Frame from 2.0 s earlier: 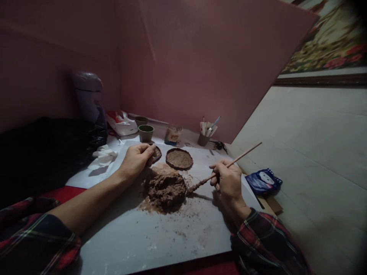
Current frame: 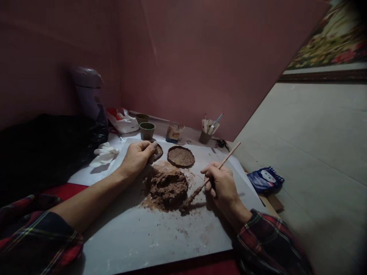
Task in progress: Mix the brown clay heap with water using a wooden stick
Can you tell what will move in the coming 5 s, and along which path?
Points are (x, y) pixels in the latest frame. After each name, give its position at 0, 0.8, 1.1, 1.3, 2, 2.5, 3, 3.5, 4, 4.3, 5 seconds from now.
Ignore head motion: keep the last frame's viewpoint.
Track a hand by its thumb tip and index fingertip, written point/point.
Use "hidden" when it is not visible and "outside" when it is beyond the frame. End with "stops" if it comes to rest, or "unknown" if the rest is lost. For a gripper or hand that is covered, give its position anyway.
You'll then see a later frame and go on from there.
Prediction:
long wooden stick: (212, 176) (227, 163) (228, 163) (225, 164) (221, 164) (220, 166) (222, 166) (226, 167) (230, 169) (235, 168) (233, 166)
left hand: (160, 143)/(154, 157) (173, 164)/(173, 167) (179, 175)/(178, 173) (176, 170)/(176, 172) (177, 165)/(179, 168) (185, 170)/(190, 177) (187, 175)/(190, 174) (188, 173)/(191, 176) (188, 179)/(188, 184) (184, 179)/(183, 185) (173, 173)/(176, 173)
right hand: (207, 169)/(207, 171) (212, 159)/(210, 167) (213, 158)/(211, 166) (214, 158)/(211, 166) (211, 159)/(208, 168) (206, 163)/(204, 171) (203, 164)/(202, 172) (201, 165)/(200, 174) (206, 166)/(205, 177) (217, 162)/(212, 173) (235, 154)/(226, 165)

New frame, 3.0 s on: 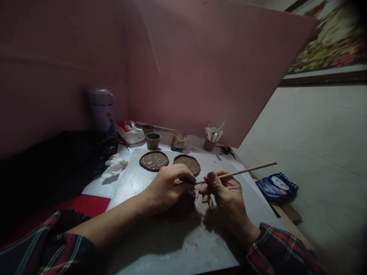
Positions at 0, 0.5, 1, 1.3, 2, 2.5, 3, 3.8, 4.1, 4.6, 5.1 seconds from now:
long wooden stick: (228, 175) (232, 176) (237, 178) (242, 177) (239, 174) (237, 174) (233, 174) stops
left hand: (194, 184)/(197, 183) (195, 183)/(199, 185) (195, 188)/(196, 193) (191, 189)/(191, 195) (181, 182)/(184, 182) (180, 180)/(182, 182) (179, 182)/(180, 184) (180, 177)/(185, 180) (180, 172)/(184, 179) (182, 173)/(179, 184) (186, 179)/(184, 183)
right hand: (209, 173)/(208, 181) (208, 175)/(208, 184) (213, 176)/(212, 186) (223, 171)/(218, 182) (240, 163)/(233, 174) (235, 164)/(228, 174) (233, 163)/(226, 173) (232, 163)/(226, 174) (233, 164)/(226, 174) (230, 163)/(224, 174) (228, 164)/(223, 176)

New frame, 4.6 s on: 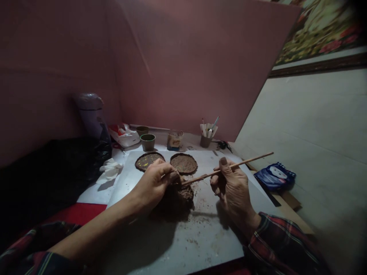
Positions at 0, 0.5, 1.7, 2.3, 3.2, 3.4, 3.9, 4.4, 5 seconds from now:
left hand: (177, 173)/(175, 184) (182, 178)/(180, 182) (178, 168)/(180, 176) (181, 175)/(183, 174) (179, 171)/(181, 173) (177, 170)/(181, 171) (176, 167)/(179, 167) (178, 169)/(179, 164) (179, 174)/(178, 174)

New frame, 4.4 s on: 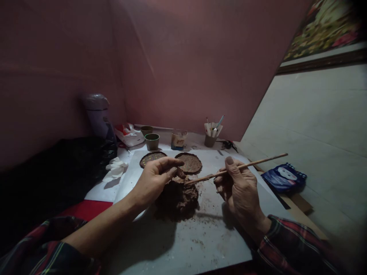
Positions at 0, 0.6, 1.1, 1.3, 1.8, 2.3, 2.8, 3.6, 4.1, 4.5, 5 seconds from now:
long wooden stick: (236, 168) (237, 168) (236, 171) (236, 173) (233, 172) (246, 170) (240, 170) (223, 170) (220, 170) (225, 169) (232, 168)
left hand: (182, 168)/(184, 164) (183, 173)/(182, 173) (172, 162)/(172, 161) (171, 159)/(173, 159) (170, 155)/(170, 164) (169, 160)/(169, 159) (166, 152)/(167, 165) (171, 158)/(169, 168) (169, 156)/(168, 168) (170, 157)/(169, 167) (168, 154)/(168, 167)
right hand: (228, 158)/(226, 169) (226, 161)/(225, 171) (219, 164)/(217, 176) (213, 169)/(213, 181) (211, 168)/(213, 181) (219, 166)/(218, 178) (218, 164)/(217, 177) (207, 166)/(211, 177) (206, 168)/(210, 177) (210, 165)/(213, 174) (216, 162)/(217, 174)

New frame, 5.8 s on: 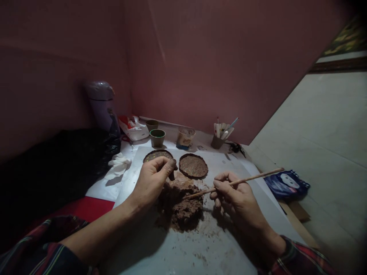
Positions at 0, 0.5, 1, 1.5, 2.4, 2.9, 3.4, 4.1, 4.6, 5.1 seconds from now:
long wooden stick: (234, 183) (246, 187) (261, 190) (262, 190) (252, 188) (258, 190) (264, 191) (262, 194) (263, 199) (277, 214)
left hand: (177, 159)/(174, 174) (177, 160)/(175, 173) (175, 157)/(174, 172) (174, 157)/(174, 171) (185, 176)/(181, 172) (188, 180)/(189, 179) (182, 178)/(185, 185) (184, 172)/(182, 175) (180, 167)/(179, 170) (176, 165)/(176, 170)
right hand: (214, 180)/(219, 181) (223, 180)/(226, 180) (227, 184)/(230, 184) (228, 181)/(229, 180) (236, 177)/(235, 177) (244, 176)/(242, 178) (247, 177)/(246, 178) (231, 182)/(230, 182) (228, 189)/(228, 185) (232, 196)/(232, 190)

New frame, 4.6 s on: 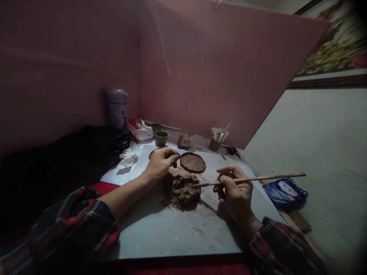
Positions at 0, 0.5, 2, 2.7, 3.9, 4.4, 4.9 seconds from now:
long wooden stick: (248, 180) (258, 187) (258, 185) (241, 182) (239, 187) (257, 189) (251, 185)
left hand: (182, 157)/(181, 160) (178, 157)/(179, 161) (178, 153)/(177, 161) stops
right hand: (221, 174)/(222, 171) (224, 178)/(225, 173) (228, 176)/(230, 173) (220, 179)/(218, 179) (210, 184)/(201, 177) (220, 180)/(216, 176) (219, 178)/(214, 175)

